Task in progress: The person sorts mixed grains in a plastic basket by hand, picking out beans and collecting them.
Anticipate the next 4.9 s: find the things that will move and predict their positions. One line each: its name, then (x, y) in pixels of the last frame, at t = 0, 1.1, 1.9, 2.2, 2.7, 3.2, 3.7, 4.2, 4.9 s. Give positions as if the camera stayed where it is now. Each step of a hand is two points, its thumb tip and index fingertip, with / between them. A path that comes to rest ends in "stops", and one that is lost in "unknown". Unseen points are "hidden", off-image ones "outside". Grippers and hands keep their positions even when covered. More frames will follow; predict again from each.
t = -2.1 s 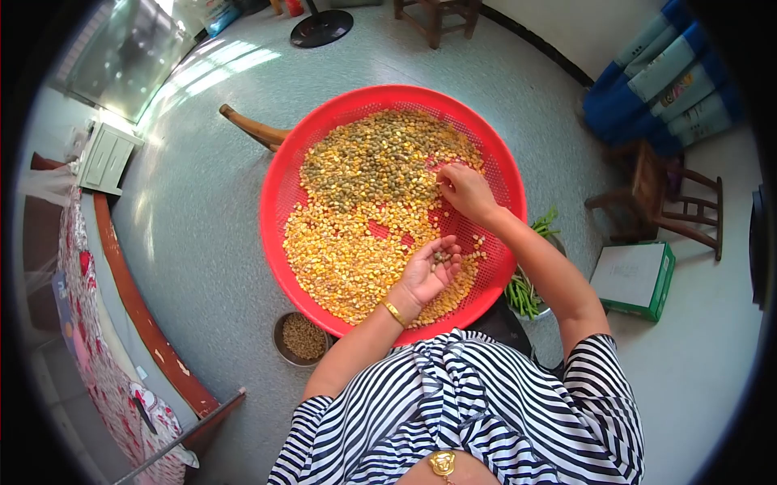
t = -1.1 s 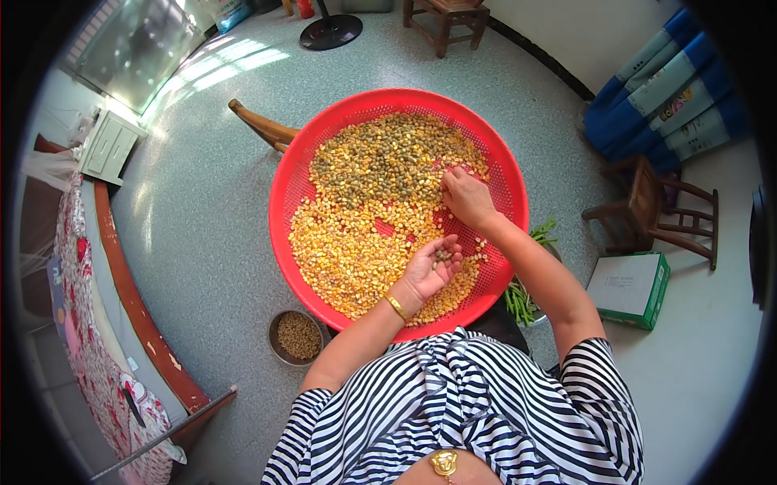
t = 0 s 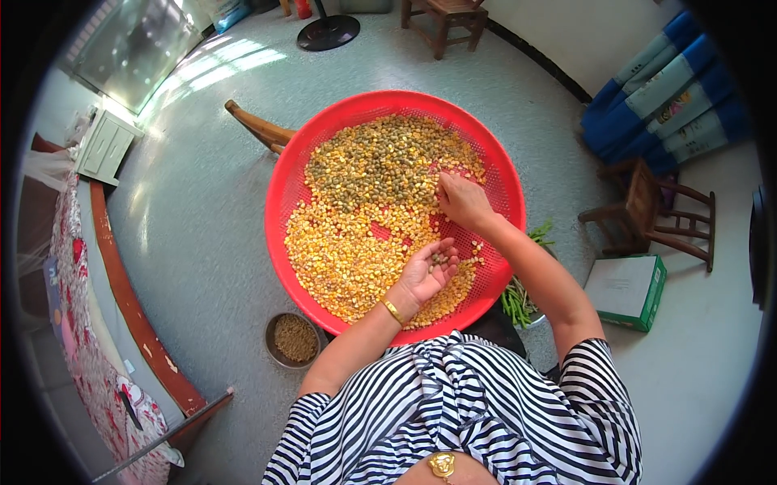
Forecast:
right hand: (445, 193)/(447, 189) (474, 149)/(470, 145) (452, 144)/(452, 142) (450, 211)/(449, 205) (473, 159)/(472, 155) (467, 184)/(466, 180) (452, 200)/(448, 195) (444, 185)/(445, 181) (441, 201)/(442, 197)

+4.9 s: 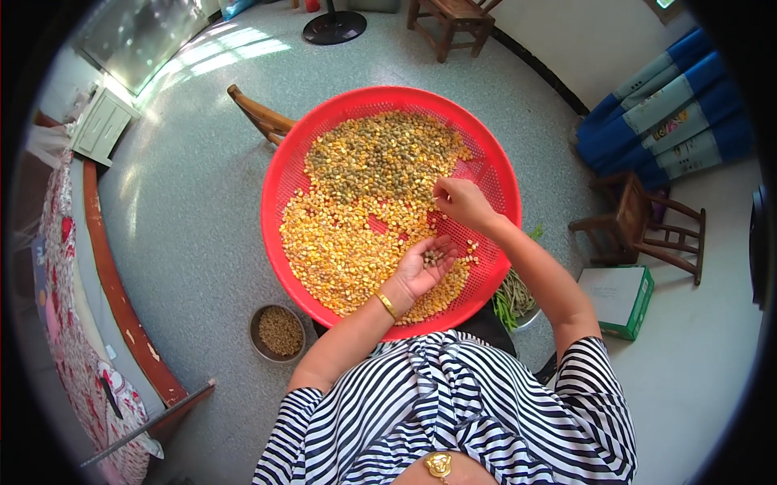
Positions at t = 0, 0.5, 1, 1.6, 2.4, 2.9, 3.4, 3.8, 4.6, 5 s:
right hand: (440, 201)/(441, 197) (436, 203)/(439, 196) (448, 201)/(449, 199) (432, 190)/(436, 185) (440, 207)/(439, 202) (433, 202)/(437, 197) (439, 222)/(438, 217) (423, 201)/(425, 196) (446, 169)/(443, 164) (439, 170)/(443, 165)

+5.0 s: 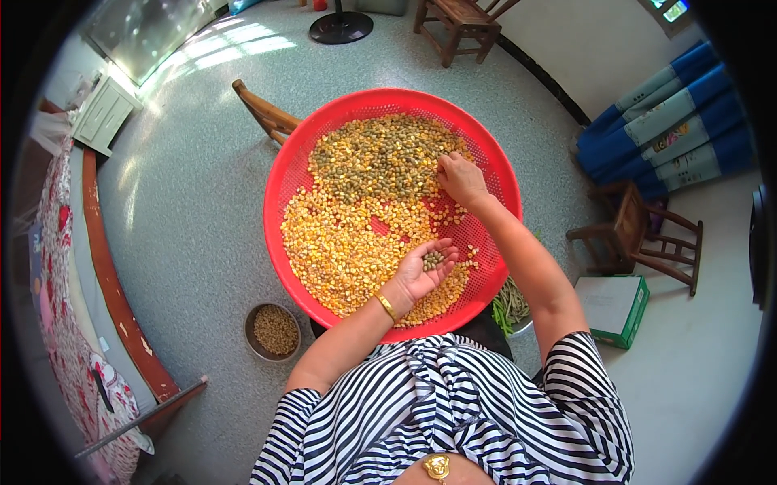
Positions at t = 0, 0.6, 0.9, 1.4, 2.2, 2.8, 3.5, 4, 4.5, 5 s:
right hand: (441, 174)/(445, 169) (444, 209)/(440, 207) (439, 172)/(436, 169) (453, 185)/(452, 182) (436, 172)/(436, 169) (452, 217)/(452, 212) (437, 179)/(438, 176) (453, 223)/(451, 220) (434, 172)/(438, 171) (449, 173)/(453, 170)

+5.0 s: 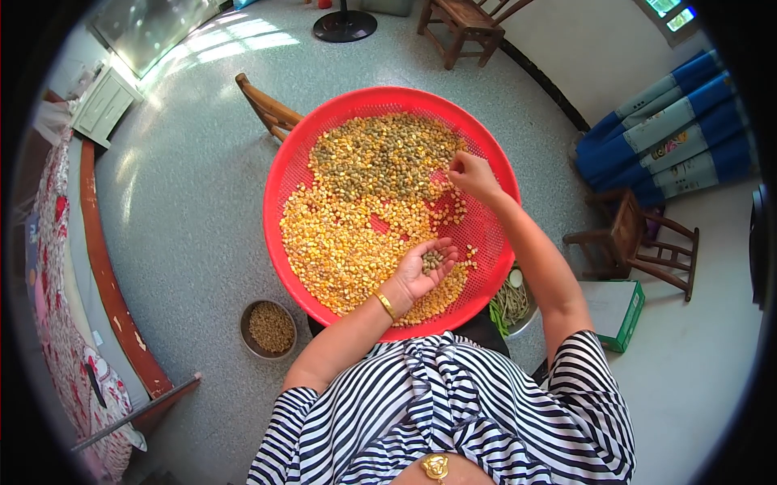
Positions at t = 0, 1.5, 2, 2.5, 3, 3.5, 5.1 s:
right hand: (451, 174)/(455, 170) (459, 199)/(455, 192) (446, 198)/(447, 196) (431, 199)/(433, 194) (446, 226)/(443, 222) (437, 174)/(438, 170) (431, 183)/(435, 179)

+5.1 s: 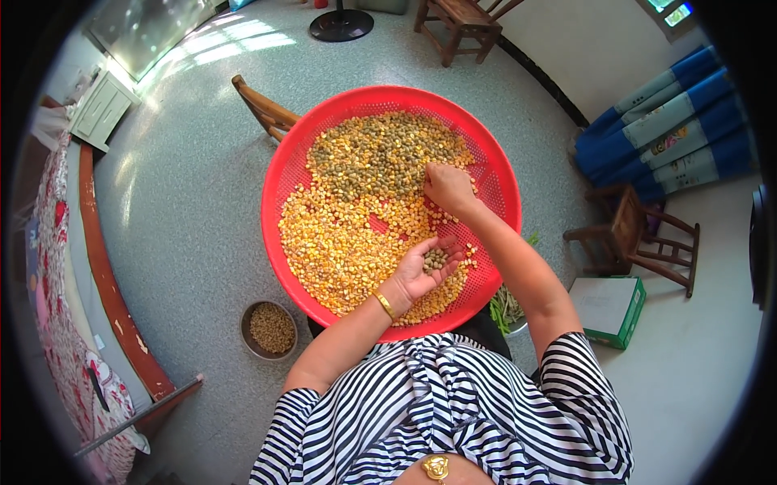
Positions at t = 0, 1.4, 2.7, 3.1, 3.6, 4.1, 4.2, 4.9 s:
right hand: (429, 182)/(433, 179) (450, 187)/(454, 182) (450, 202)/(449, 199) (457, 194)/(454, 190) (452, 177)/(457, 174) (449, 226)/(447, 227) (447, 216)/(445, 216) (438, 173)/(441, 169)

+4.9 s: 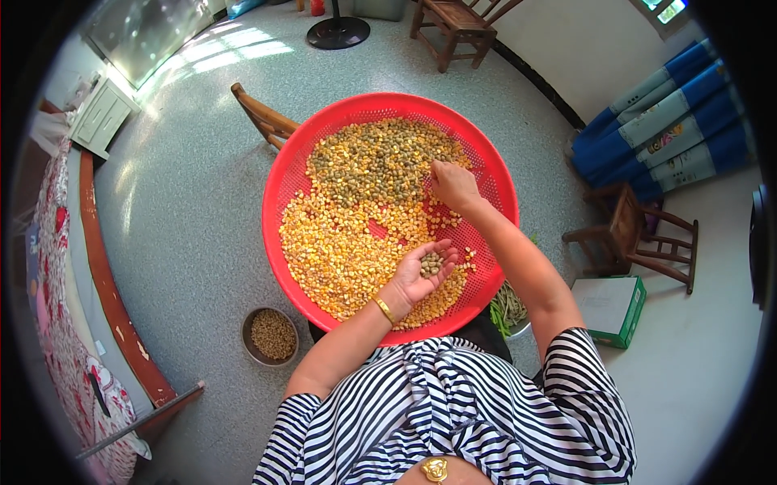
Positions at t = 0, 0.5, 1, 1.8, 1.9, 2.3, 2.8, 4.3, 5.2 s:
handful of greenish-brown beans: (431, 264) (431, 265) (429, 264) (429, 267) (429, 266) (429, 268) (422, 262) (252, 354) hidden
left hand: (431, 243)/(446, 243) (433, 245)/(448, 244) (429, 244)/(444, 242) (428, 245)/(444, 244) (429, 246)/(444, 245) (428, 248)/(443, 247) (422, 241)/(435, 238) (238, 347)/(236, 339) (226, 353)/(224, 357)
right hand: (436, 179)/(439, 175) (444, 226)/(439, 223) (435, 168)/(435, 165) (442, 201)/(439, 199) (439, 193)/(437, 189) (423, 186)/(424, 182) (437, 227)/(437, 223) (432, 200)/(434, 197) (402, 247)/(404, 249)

